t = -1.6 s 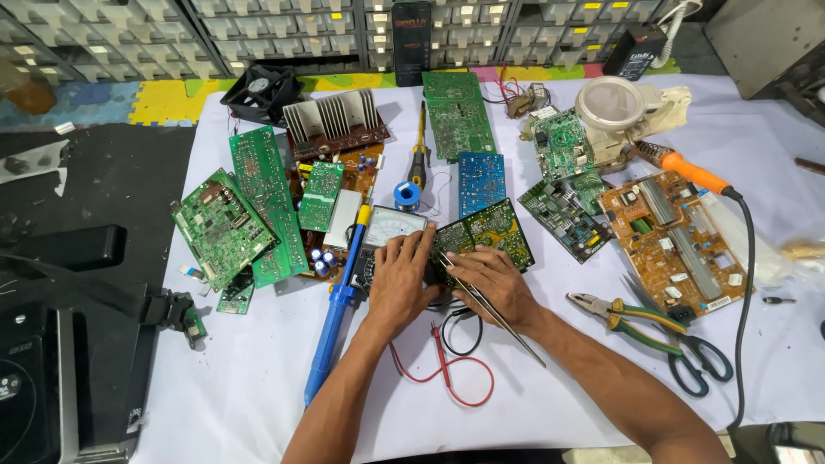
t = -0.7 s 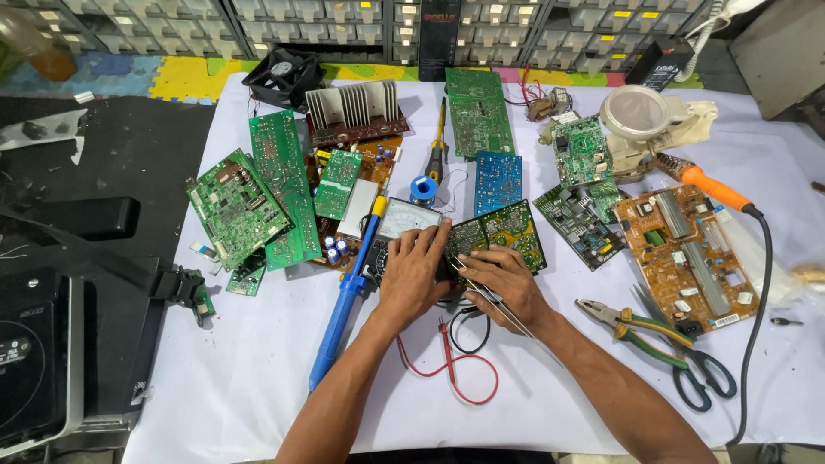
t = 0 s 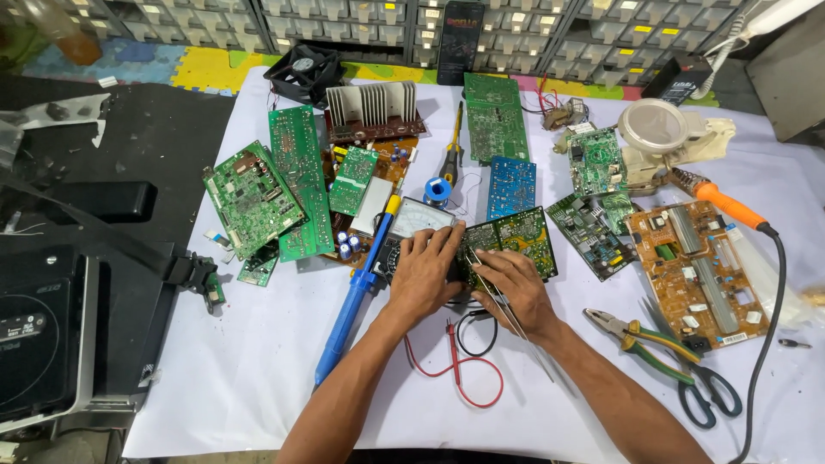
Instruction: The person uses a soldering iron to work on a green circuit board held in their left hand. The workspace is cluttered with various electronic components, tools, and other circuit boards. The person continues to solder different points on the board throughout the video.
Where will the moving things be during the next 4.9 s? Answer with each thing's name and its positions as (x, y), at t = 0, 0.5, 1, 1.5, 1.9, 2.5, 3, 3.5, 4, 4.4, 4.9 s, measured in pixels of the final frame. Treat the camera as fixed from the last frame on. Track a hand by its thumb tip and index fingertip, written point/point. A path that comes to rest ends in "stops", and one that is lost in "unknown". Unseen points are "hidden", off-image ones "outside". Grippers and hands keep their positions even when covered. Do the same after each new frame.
long metal tweezers: (511, 314) (514, 318) (516, 319) (515, 316) (511, 314) (512, 307) (520, 300) (518, 298) (511, 309) (511, 313) (511, 300)
right hand: (473, 290)/(472, 266) (472, 293)/(468, 272) (471, 297)/(467, 275) (469, 296)/(466, 278) (472, 291)/(470, 271) (478, 284)/(476, 263) (486, 276)/(487, 252) (485, 274)/(488, 250) (477, 285)/(474, 263) (469, 289)/(467, 270) (471, 273)/(464, 258)

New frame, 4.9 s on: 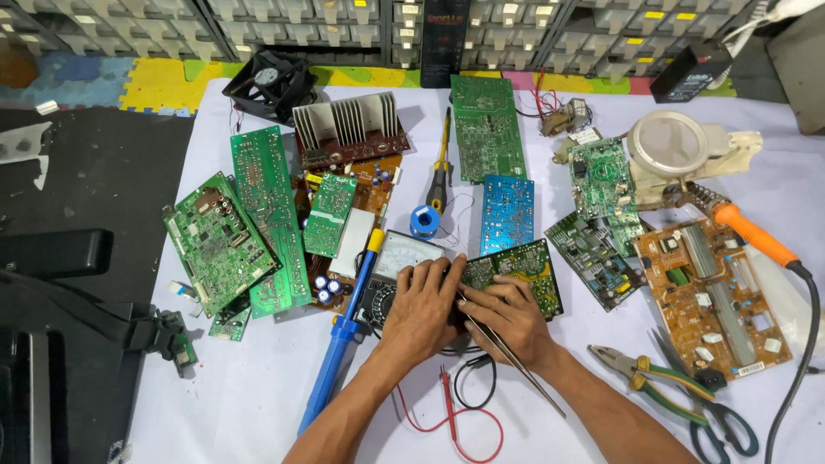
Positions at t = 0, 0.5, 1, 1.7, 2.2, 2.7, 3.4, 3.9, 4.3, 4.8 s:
left hand: (446, 328)/(463, 257) (455, 322)/(456, 257) (450, 319)/(457, 257) (451, 321)/(457, 258) (465, 326)/(458, 257) (464, 324)/(458, 256) (458, 323)/(457, 257) (462, 321)/(457, 256) (456, 325)/(460, 254) (456, 326)/(460, 254)
right hand: (464, 322)/(456, 304) (461, 330)/(457, 315) (459, 328)/(455, 316) (474, 326)/(468, 311) (480, 311)/(476, 296) (478, 314)/(474, 297) (474, 319)/(469, 304) stops

